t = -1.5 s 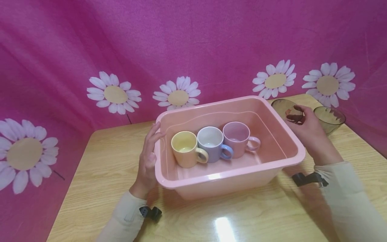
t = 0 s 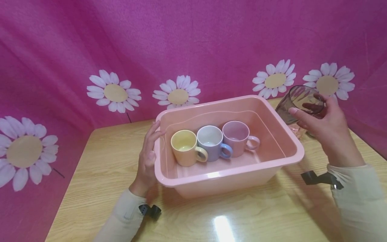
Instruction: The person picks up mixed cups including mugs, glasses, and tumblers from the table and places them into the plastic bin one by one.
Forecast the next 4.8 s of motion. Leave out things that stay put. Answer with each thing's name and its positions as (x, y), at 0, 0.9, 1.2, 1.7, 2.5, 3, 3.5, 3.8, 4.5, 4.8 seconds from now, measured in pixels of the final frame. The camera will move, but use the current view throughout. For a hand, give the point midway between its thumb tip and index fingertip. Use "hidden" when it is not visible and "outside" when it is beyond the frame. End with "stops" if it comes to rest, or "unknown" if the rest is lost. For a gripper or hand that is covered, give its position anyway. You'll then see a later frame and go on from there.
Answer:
dark gray translucent tumbler: (300, 106) (306, 98) (305, 98) (297, 102) (281, 110) (274, 114) (268, 118) (266, 120) (250, 124) (243, 125)
right hand: (299, 104) (308, 100) (308, 100) (299, 104) (283, 111) (275, 116) (268, 120) (266, 120) (249, 123) (242, 124)

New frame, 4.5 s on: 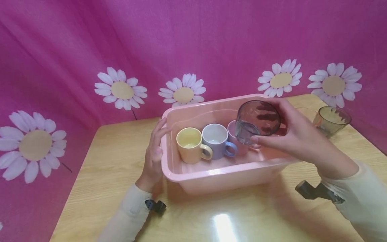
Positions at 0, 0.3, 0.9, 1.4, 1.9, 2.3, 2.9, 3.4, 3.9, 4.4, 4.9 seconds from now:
dark gray translucent tumbler: (256, 122) (250, 123) (231, 131) (217, 134) (208, 140) (207, 137) (194, 132) (193, 140) (193, 146) (194, 148) (195, 151)
right hand: (255, 121) (248, 122) (228, 128) (216, 132) (205, 138) (205, 134) (194, 130) (193, 138) (192, 145) (193, 147) (195, 149)

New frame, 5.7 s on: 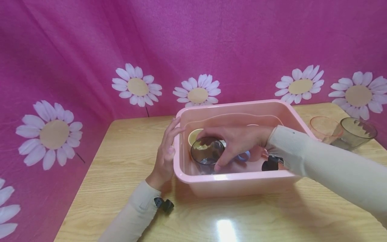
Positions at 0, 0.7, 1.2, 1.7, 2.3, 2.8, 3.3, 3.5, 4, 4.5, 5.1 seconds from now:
dark gray translucent tumbler: (207, 155) (207, 157) (208, 160) (207, 161) stops
right hand: (208, 154) (207, 156) (209, 160) (207, 163) (206, 166) (206, 167) (206, 166) (205, 166) (206, 165) (205, 164) (204, 162)

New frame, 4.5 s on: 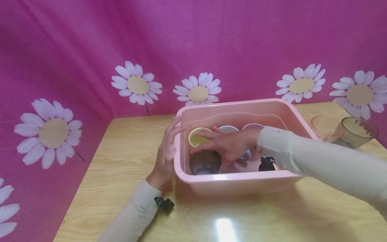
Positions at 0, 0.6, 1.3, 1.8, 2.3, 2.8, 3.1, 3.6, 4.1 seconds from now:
right hand: (206, 163) (205, 161) (205, 156) (206, 158) (205, 151) (203, 144) (206, 138) (209, 132) (214, 122)

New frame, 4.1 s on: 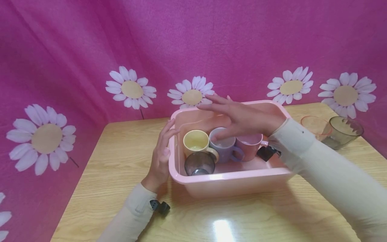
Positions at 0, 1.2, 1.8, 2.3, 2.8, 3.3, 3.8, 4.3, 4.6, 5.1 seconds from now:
right hand: (208, 123) (226, 108) (229, 107) (244, 106) (263, 100) (273, 106) (284, 112) (292, 113) (294, 113) (299, 110)

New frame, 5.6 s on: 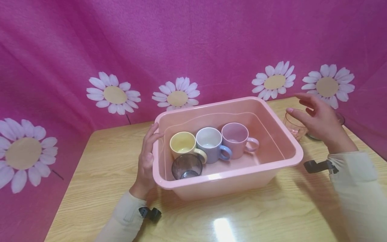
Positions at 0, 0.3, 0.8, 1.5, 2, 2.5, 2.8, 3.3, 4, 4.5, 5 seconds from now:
orange translucent tumbler: (296, 124) (296, 124) (296, 124) (296, 124) (294, 123) (292, 122) (292, 122) (291, 121) (290, 120) stops
right hand: (289, 104) (293, 105) (300, 106) (303, 107) (300, 109) (296, 111) (294, 111) (291, 113) (290, 116) stops

